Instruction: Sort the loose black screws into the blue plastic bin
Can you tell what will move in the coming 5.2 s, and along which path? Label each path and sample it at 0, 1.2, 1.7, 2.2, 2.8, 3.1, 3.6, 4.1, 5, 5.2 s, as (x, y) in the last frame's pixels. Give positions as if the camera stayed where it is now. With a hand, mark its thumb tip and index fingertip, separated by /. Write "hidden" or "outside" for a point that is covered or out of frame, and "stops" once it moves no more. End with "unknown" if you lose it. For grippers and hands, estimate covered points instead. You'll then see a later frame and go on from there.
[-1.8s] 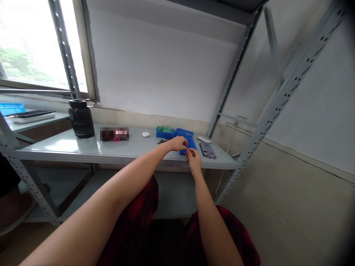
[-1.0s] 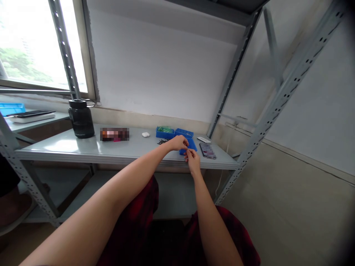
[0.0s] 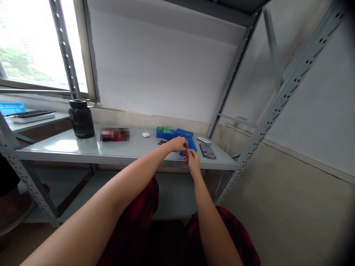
left hand: (184, 149)/(186, 151) (189, 148)/(190, 147) (186, 147)/(187, 149) (185, 151)/(185, 153) (185, 153)/(182, 155) (185, 151)/(182, 152) (186, 147)/(184, 150) (185, 146)/(183, 148) (176, 151)/(174, 152) (172, 150)/(170, 150)

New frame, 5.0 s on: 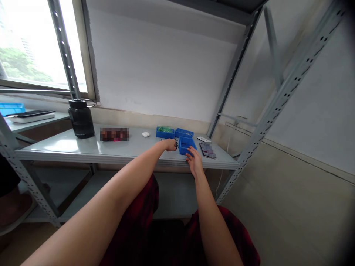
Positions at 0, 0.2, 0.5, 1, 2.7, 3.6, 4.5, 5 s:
left hand: (176, 151)/(174, 151) (172, 149)/(170, 150) (169, 147)/(170, 147) (172, 152)/(173, 151) (168, 152)/(170, 149) (184, 150)/(185, 151) (184, 149)/(185, 150) (187, 148)/(186, 150)

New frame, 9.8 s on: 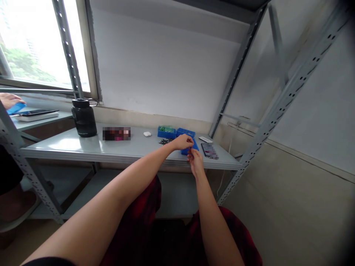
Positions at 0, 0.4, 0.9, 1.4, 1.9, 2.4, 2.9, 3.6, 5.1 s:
small bunch of black screws: (190, 140) (189, 145) (188, 146) (186, 146) (185, 146) hidden hidden hidden hidden
left hand: (192, 145)/(193, 147) (190, 151)/(192, 148) (189, 151)/(191, 149) (187, 150)/(186, 152) (185, 150)/(185, 150) (184, 154)/(184, 154) (185, 155)/(183, 154) (178, 151)/(179, 150) (178, 153)/(179, 151)

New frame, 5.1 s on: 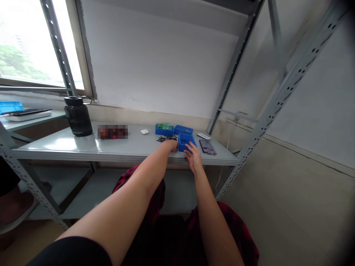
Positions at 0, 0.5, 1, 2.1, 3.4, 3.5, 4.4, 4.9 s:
small bunch of black screws: hidden hidden hidden (175, 140) (185, 139) (186, 139) (185, 142) (184, 141)
left hand: (176, 150)/(177, 148) (177, 151)/(178, 149) (176, 150)/(177, 148) (173, 145)/(175, 145) (186, 144)/(187, 146) (186, 144)/(188, 145) (185, 147)/(185, 147) (185, 146)/(183, 148)
right hand: (188, 146)/(189, 141) (188, 146)/(188, 143) (188, 146)/(188, 143) (187, 146)/(187, 144) (186, 144)/(184, 146) stops

